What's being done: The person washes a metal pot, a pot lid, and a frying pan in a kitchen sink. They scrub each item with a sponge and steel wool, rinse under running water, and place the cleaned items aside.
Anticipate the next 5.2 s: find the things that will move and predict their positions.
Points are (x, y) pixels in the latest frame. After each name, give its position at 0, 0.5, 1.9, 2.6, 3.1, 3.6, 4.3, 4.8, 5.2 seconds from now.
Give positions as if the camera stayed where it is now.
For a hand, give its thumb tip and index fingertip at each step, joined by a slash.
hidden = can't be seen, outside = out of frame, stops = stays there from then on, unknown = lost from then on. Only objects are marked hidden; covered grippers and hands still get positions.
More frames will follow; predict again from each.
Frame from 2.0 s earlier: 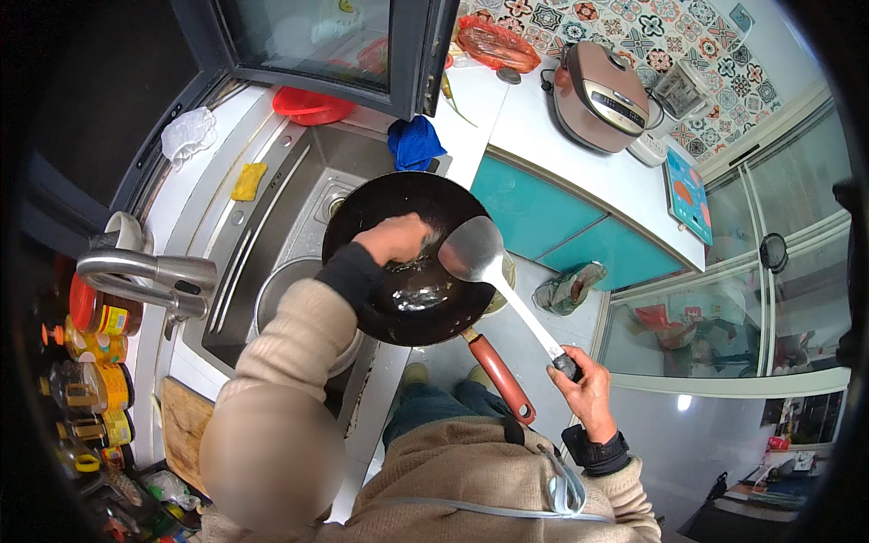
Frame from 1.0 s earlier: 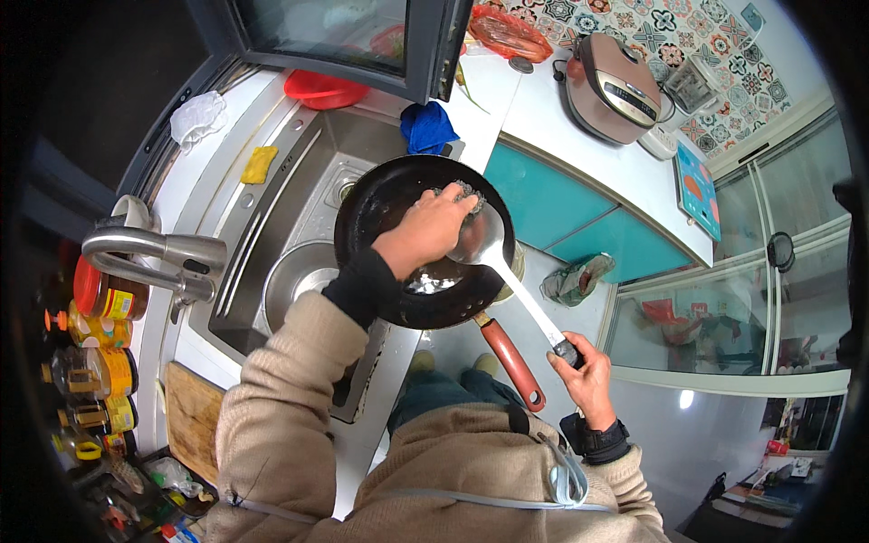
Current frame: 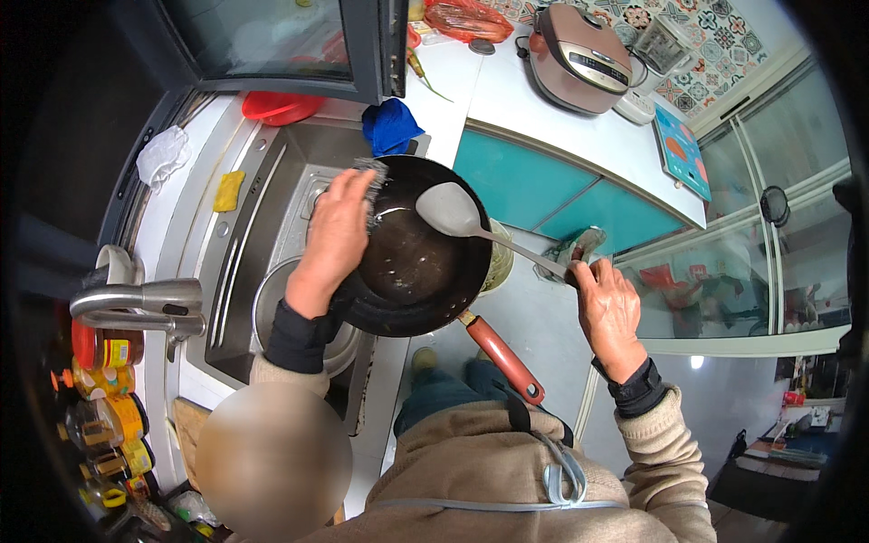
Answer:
metal spatula with black grip: (502, 242) (470, 270) (453, 299) (449, 279) (456, 274) stops
steel wool scrubber: (368, 182) (374, 208) (429, 243) (457, 280) (415, 256) (430, 240) (389, 242) (412, 232) (415, 231)
left hand: (363, 208)/(373, 177) (367, 219)/(383, 198) (422, 258)/(431, 241) (446, 312)/(467, 284) (410, 264)/(410, 253) (433, 261)/(433, 251) (406, 262)/(404, 250) (421, 247)/(416, 240) (426, 245)/(425, 235)
right hand: (587, 287)/(580, 275) (536, 304)/(544, 287) (489, 345)/(481, 328) (487, 322)/(480, 312) (498, 333)/(489, 319) stops

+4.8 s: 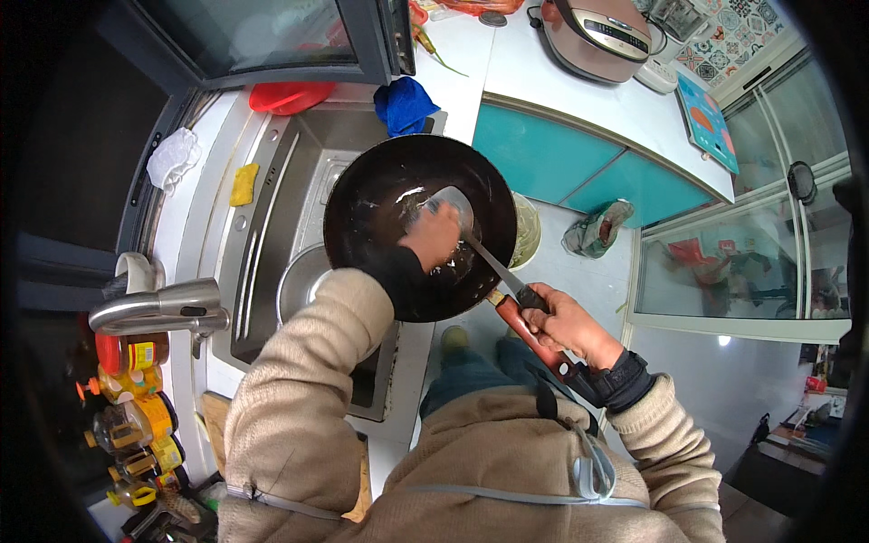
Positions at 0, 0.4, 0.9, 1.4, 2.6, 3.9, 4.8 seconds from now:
metal spatula with black grip: (482, 252) (484, 255) (492, 228) (468, 206) (360, 359) stops
steel wool scrubber: (433, 212) (436, 210) (427, 246) (416, 260) (416, 260) (456, 228) (428, 170)
left hand: (444, 227)/(438, 220) (449, 225)/(447, 214) (428, 267)/(434, 251) (304, 312)/(307, 313) (351, 291)/(356, 272) (441, 236)/(460, 225) (415, 187)/(421, 185)
right hand: (527, 316)/(520, 302) (528, 316)/(519, 303) (546, 306)/(544, 275) (543, 320)/(536, 286) (522, 366)/(518, 334) (556, 348)/(543, 333) (557, 349)/(541, 332)

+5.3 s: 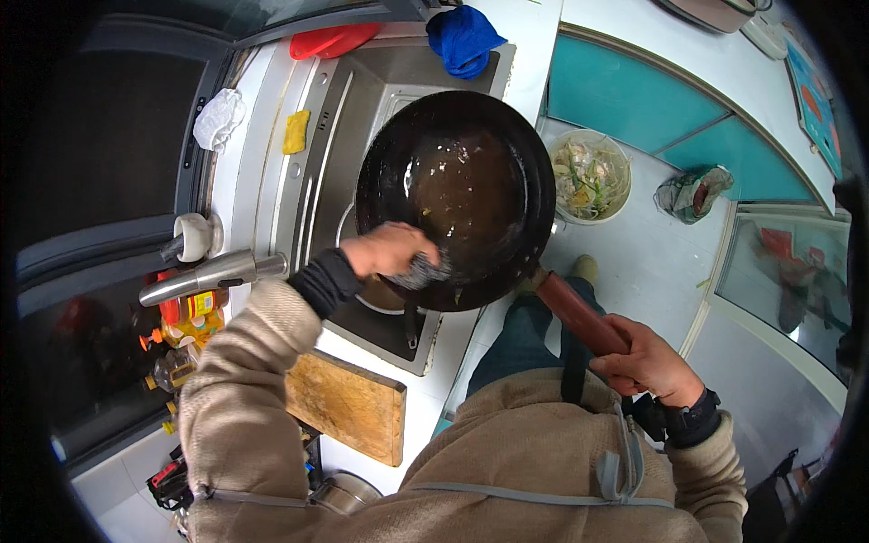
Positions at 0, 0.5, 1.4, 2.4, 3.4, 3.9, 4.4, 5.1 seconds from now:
black wok with red-brown handle: (455, 201) (455, 208) (438, 223) (426, 218) (426, 207) (430, 198) (428, 204) (446, 223)
steel wool scrubber: (420, 267) (422, 160) (414, 246) (499, 250) (493, 119) (446, 108) (368, 171) (389, 259)
left hand: (405, 265)/(434, 261) (413, 170)/(426, 165) (394, 253)/(418, 254) (485, 246)/(505, 243) (480, 110)/(495, 98) (431, 107)/(440, 93) (360, 178)/(350, 174) (385, 260)/(386, 264)
right hand: (595, 366)/(588, 338) (592, 372)/(586, 345) (585, 376)/(580, 346) (588, 372)/(581, 341) (596, 372)/(587, 342) (558, 360)/(568, 341) (544, 364)/(552, 345) (513, 374)/(524, 362)

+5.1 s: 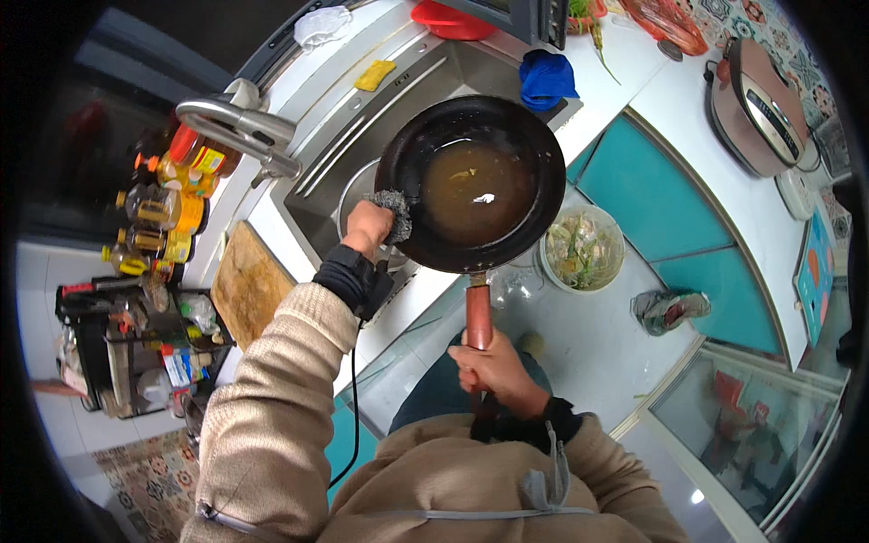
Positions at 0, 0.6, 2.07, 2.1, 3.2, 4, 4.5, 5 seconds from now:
black wok with red-brown handle: (470, 185) (489, 172) (500, 174) (502, 173) (477, 159) (462, 141) (466, 88) (475, 116)
steel wool scrubber: (390, 216) (410, 251) (549, 113) (543, 108) (485, 205) (382, 145) (425, 188) (456, 178)
left hand: (386, 214)/(384, 219) (412, 237)/(417, 236) (540, 135)/(537, 128) (544, 122)/(539, 118) (479, 202)/(498, 183) (381, 153)/(380, 135) (424, 193)/(419, 176) (457, 185)/(464, 171)
right hand: (454, 351)/(468, 346) (447, 332)/(462, 326) (459, 321)/(468, 309) (460, 320)/(470, 308) (459, 325)/(472, 301) (460, 301)/(478, 279) (563, 185)/(557, 162) (622, 160)/(613, 146)

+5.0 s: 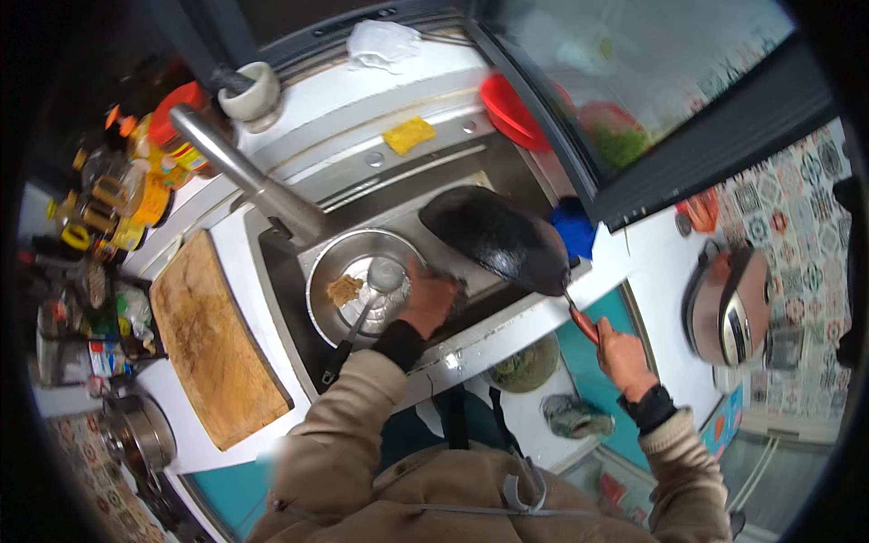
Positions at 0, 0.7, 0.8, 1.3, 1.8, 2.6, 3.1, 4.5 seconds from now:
black wok with red-brown handle: (494, 240) (459, 256) (439, 263) (374, 291) (375, 241) (370, 278) (376, 272) (520, 242)
steel wool scrubber: (449, 292) (339, 146) (337, 169) stops
left hand: (446, 297)/(457, 284) (328, 163)/(338, 140) (320, 174)/(329, 159) (244, 187)/(245, 198) (221, 204)/(221, 214) (236, 191)/(234, 199) (231, 237)/(240, 246) (467, 262)/(461, 262)
right hand: (604, 345)/(604, 332) (525, 414)/(525, 381) (500, 421)/(503, 390) (449, 452)/(453, 417) (436, 410)/(443, 381) (435, 447)/(439, 420) (440, 437)/(440, 403) (604, 401)/(608, 380)

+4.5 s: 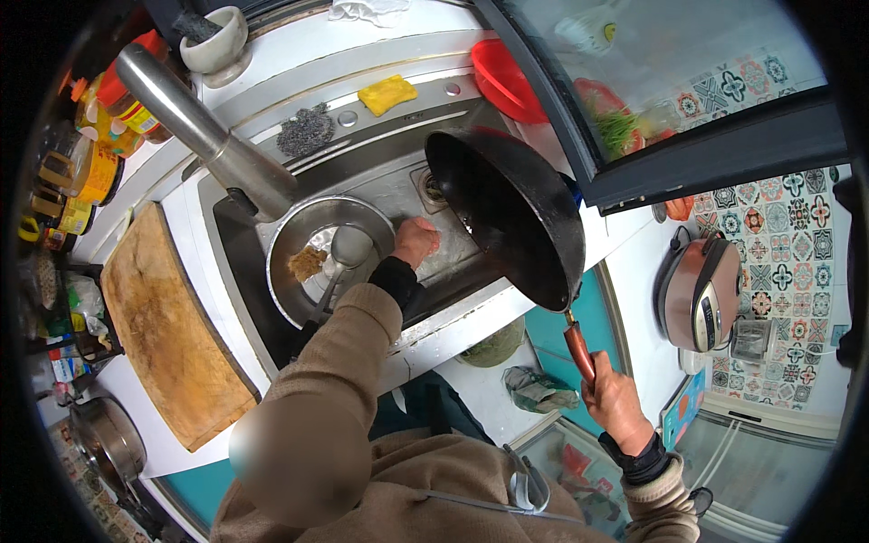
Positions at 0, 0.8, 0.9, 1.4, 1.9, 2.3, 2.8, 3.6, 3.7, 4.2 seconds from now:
black wok with red-brown handle: (506, 217) (501, 227) (499, 224) (344, 263) (314, 252) (325, 266) (312, 220) (327, 238) (348, 228) (478, 275)
metal faucet lever: (190, 170) (190, 170) (190, 170) (205, 162) (191, 164) (197, 161) (197, 162) (203, 159) (200, 163) (205, 158)
left hand: (438, 233)/(432, 232) (323, 247)/(321, 246) (287, 237)/(288, 229) (191, 148)/(203, 165) (171, 156)/(178, 154) (181, 153)/(188, 159) (178, 146)/(184, 158) (185, 154)/(187, 168) (184, 157)/(187, 171) (321, 261)/(317, 254)
right hand: (590, 385)/(595, 364) (572, 396)/(576, 372) (566, 398)/(572, 373) (433, 434)/(430, 394) (401, 433)/(404, 393) (415, 442)/(417, 408) (406, 407)/(404, 366) (420, 423)/(417, 386) (437, 419)/(437, 378) (509, 464)/(520, 420)

